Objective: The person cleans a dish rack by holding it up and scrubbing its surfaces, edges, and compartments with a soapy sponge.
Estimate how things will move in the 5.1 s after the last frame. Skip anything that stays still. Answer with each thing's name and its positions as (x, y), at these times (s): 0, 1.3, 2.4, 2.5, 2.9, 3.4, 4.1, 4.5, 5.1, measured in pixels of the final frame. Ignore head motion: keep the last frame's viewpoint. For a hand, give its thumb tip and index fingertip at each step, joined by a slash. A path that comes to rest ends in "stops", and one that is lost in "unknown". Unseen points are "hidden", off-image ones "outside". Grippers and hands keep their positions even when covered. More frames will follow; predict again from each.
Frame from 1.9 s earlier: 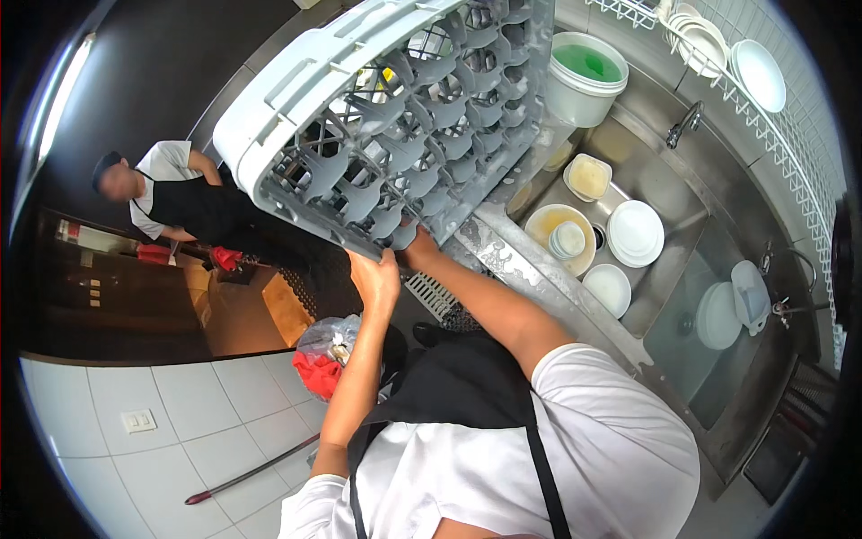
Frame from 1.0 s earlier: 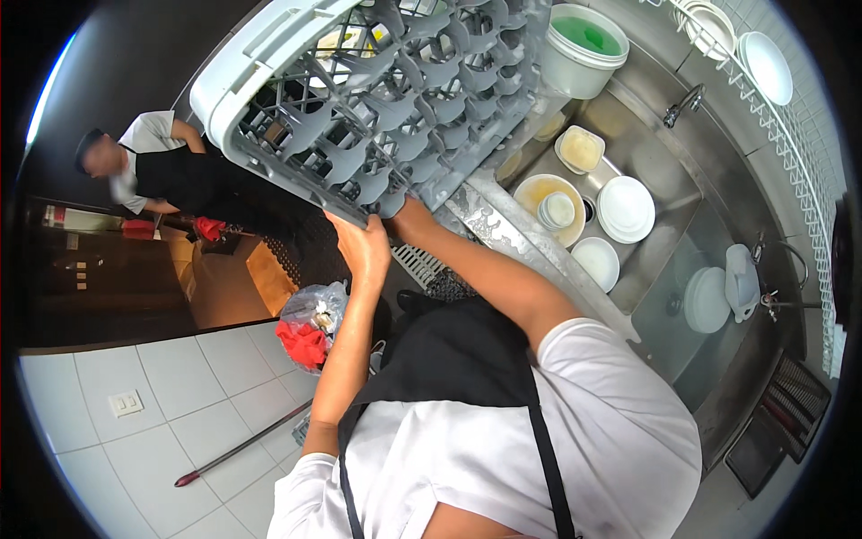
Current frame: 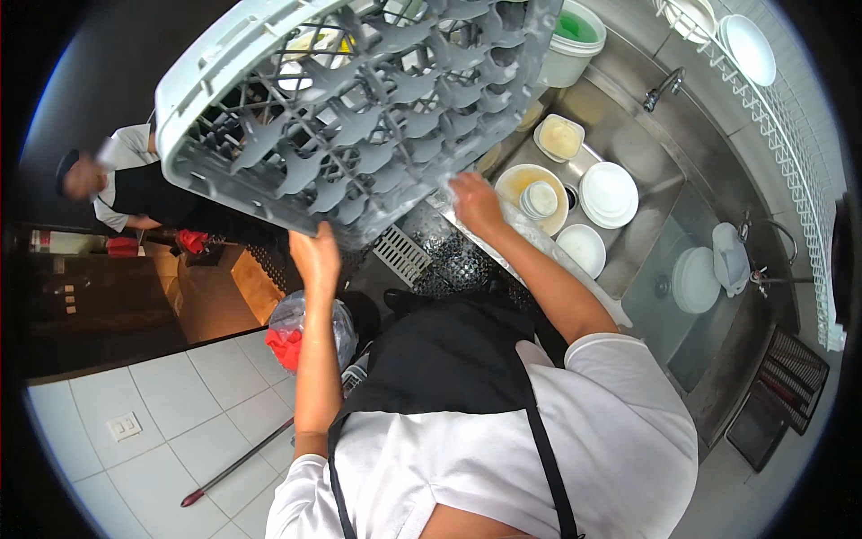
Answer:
gray plastic dish rack: (357, 108) (388, 65) (339, 76) (347, 76) (361, 71) (359, 73) (356, 57) stops
soapy sponge: (448, 189) (449, 131) (470, 151) (483, 156) (338, 187) (419, 171) (443, 131) (430, 131) (432, 162)
left hand: (320, 223)/(309, 207) outside outside outside outside outside outside outside outside
right hand: (454, 200)/(448, 184) (431, 136)/(432, 130) (462, 165)/(464, 149) (479, 167)/(483, 153) (337, 205)/(337, 199) (412, 189)/(406, 182) (425, 132)/(431, 122) (417, 144)/(417, 136) (428, 174)/(426, 156)

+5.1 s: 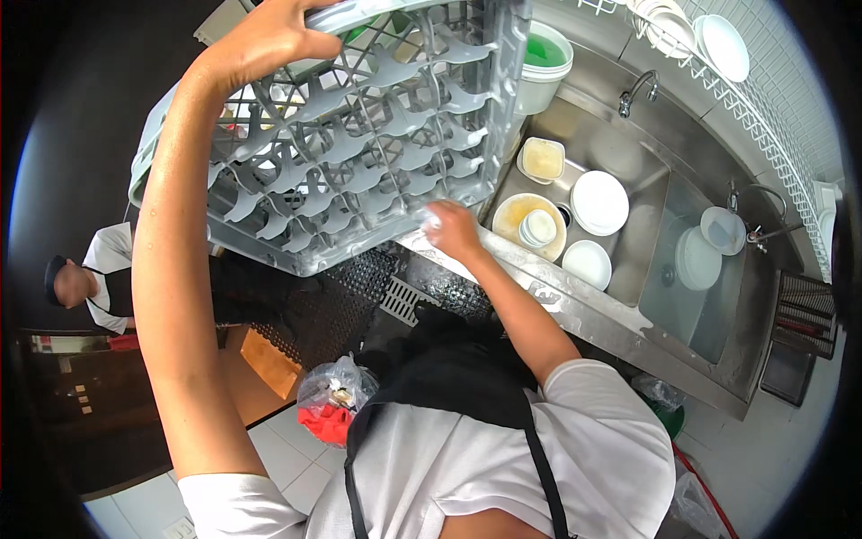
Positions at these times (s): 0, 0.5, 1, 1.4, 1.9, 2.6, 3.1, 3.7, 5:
gray plastic dish rack: (347, 132) (365, 134) (373, 127) (371, 130) (368, 141) (358, 126) (384, 99) (307, 141) (278, 295)
soapy sponge: (430, 217) (448, 185) (463, 162) (471, 173) (459, 212) (522, 162) (532, 179) (469, 235) (443, 215)
left hand: (333, 57)/outside (329, 78)/outside (351, 82)/outside (328, 73)/outside (337, 83)/outside (333, 71)/(338, 15) (291, 191)/(280, 186) (146, 204)/(138, 193) (216, 233)/(224, 145)
right hand: (429, 230)/(423, 212) (450, 194)/(448, 185) (451, 163)/(451, 150) (456, 187)/(457, 181) (454, 223)/(447, 209) (516, 140)/(536, 135) (531, 155)/(551, 152) (465, 206)/(471, 203) (440, 200)/(442, 199)

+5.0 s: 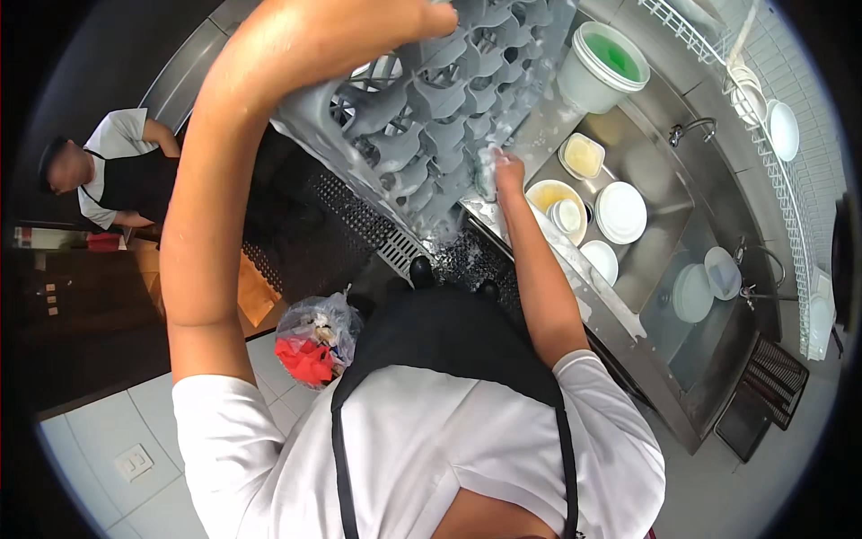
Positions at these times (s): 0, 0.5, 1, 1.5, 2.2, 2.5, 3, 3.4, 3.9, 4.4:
gray plastic dish rack: (438, 108) (477, 101) (432, 85) (424, 77) (390, 77) (394, 63) (394, 73) (394, 85) (392, 80) (383, 82)
soapy sponge: (489, 171) (425, 210) (428, 192) (406, 188) (385, 181) (397, 176) (393, 179) (453, 184) (423, 178) (403, 162)
left hand: (444, 12)/outside (432, 29)/outside (402, 19)/outside (421, 5)/outside (340, 172)/(295, 152) (382, 176)/(321, 161) (358, 176)/(308, 159) (353, 178)/(300, 160) (347, 182)/(292, 171) (350, 181)/(299, 164)
right hand: (492, 156)/(492, 157) (406, 212)/(410, 192) (429, 201)/(439, 177) (399, 204)/(396, 188) (386, 197)/(383, 190) (389, 192)/(384, 181) (390, 194)/(385, 181) (452, 197)/(443, 179) (428, 193)/(422, 166) (406, 170)/(401, 162)

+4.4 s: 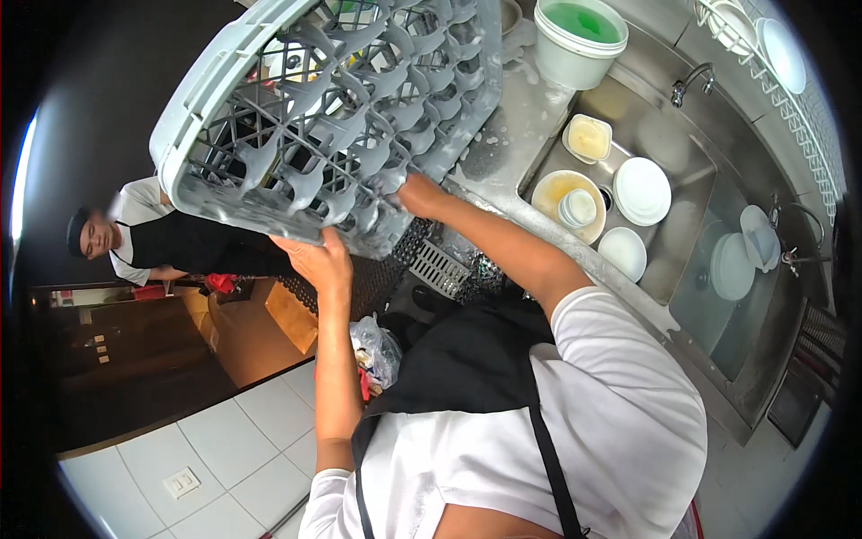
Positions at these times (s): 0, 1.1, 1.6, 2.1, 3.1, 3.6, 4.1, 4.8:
gray plastic dish rack: (337, 119) (335, 126) (334, 119) (335, 115) (345, 108) (349, 107) (344, 110) (360, 96)
soapy sponge: (395, 183) (428, 210) (436, 201) (431, 160) (429, 169) (447, 154) (450, 154) (455, 155)
left hand: (327, 222)/(277, 215) (327, 227)/(273, 220) (312, 226)/(263, 215) (310, 231)/(269, 218) (309, 232)/(266, 220) (302, 232)/(278, 217) (296, 233)/(273, 220) (300, 226)/(261, 213)
right hand: (399, 191)/(394, 184) (428, 216)/(419, 204) (442, 218)/(430, 208) (421, 171)/(417, 164) (437, 183)/(422, 174) (450, 154)/(445, 150) (445, 144)/(443, 137) (458, 154)/(450, 143)

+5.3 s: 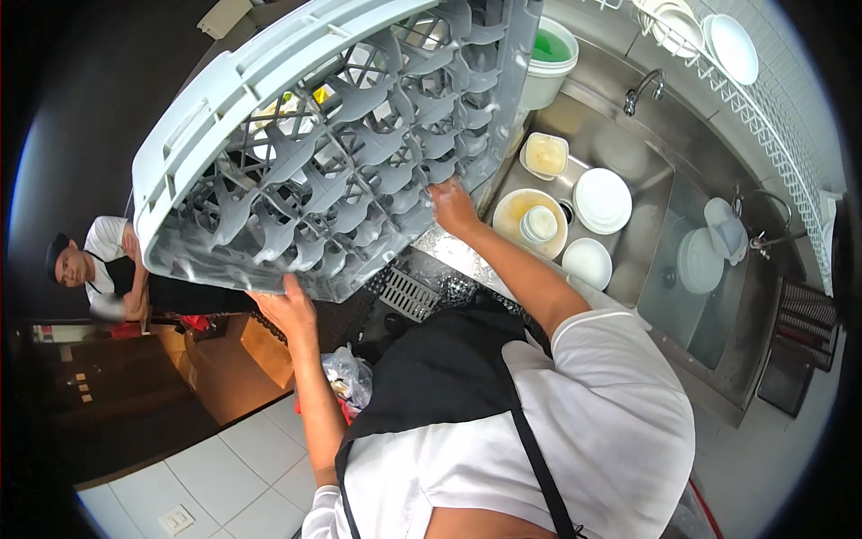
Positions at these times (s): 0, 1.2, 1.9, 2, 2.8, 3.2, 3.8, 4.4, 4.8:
gray plastic dish rack: (337, 148) (339, 162) (340, 164) (336, 166) (342, 166) (342, 165) (345, 165) (361, 157) (376, 142)
soapy sponge: (438, 193) (463, 168) (470, 171) (466, 170) (466, 197) (488, 176) (448, 208) (373, 269) (389, 261)
left hand: (284, 274)/(246, 262) (280, 274)/(253, 259) (283, 275)/(263, 260) (284, 274)/(261, 259) (278, 274)/(272, 268) (286, 274)/(279, 269) (291, 274)/(283, 268) (300, 275)/(282, 263) (308, 272)/(265, 256)
right hand: (435, 204)/(428, 193) (464, 169)/(462, 164) (464, 169)/(461, 161) (466, 174)/(463, 165) (470, 194)/(474, 178) (484, 194)/(482, 184) (452, 212)/(448, 205) (378, 281)/(368, 273) (389, 279)/(380, 265)

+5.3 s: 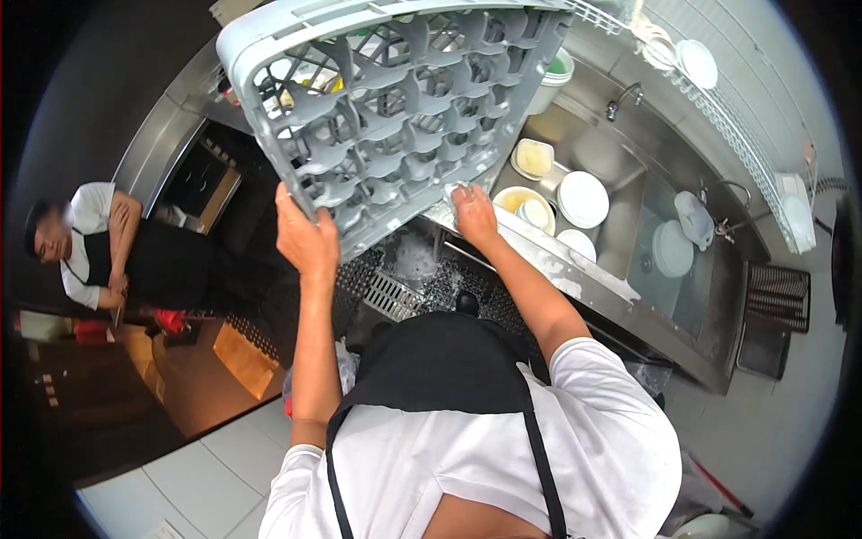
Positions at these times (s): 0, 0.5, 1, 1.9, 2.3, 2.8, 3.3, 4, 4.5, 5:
gray plastic dish rack: (391, 115) (365, 105) (373, 119) (487, 84) (491, 72) (472, 54) (463, 57) (463, 57) (463, 57) (468, 69)
soapy sponge: (457, 195) (450, 197) (451, 222) (480, 182) (475, 179) hidden hidden (392, 37) (298, 45) (387, 148)
left hand: (319, 207)/(284, 180) (226, 157)/(212, 102) (300, 68)/(327, 19) (435, 6)/outside (440, 1)/outside (315, 61)/(309, 38) (261, 283)/(262, 275) (252, 195)/(256, 188) (291, 48)/(287, 27) (353, 35)/(343, 33)
right hand: (460, 209)/(455, 197) (456, 209)/(452, 198) (454, 227)/(450, 216) (482, 190)/(479, 177) (479, 181)/(475, 174) (337, 87)/(337, 74) (390, 69)/(397, 70) (378, 37)/(385, 37) (299, 53)/(311, 36) (399, 162)/(392, 138)

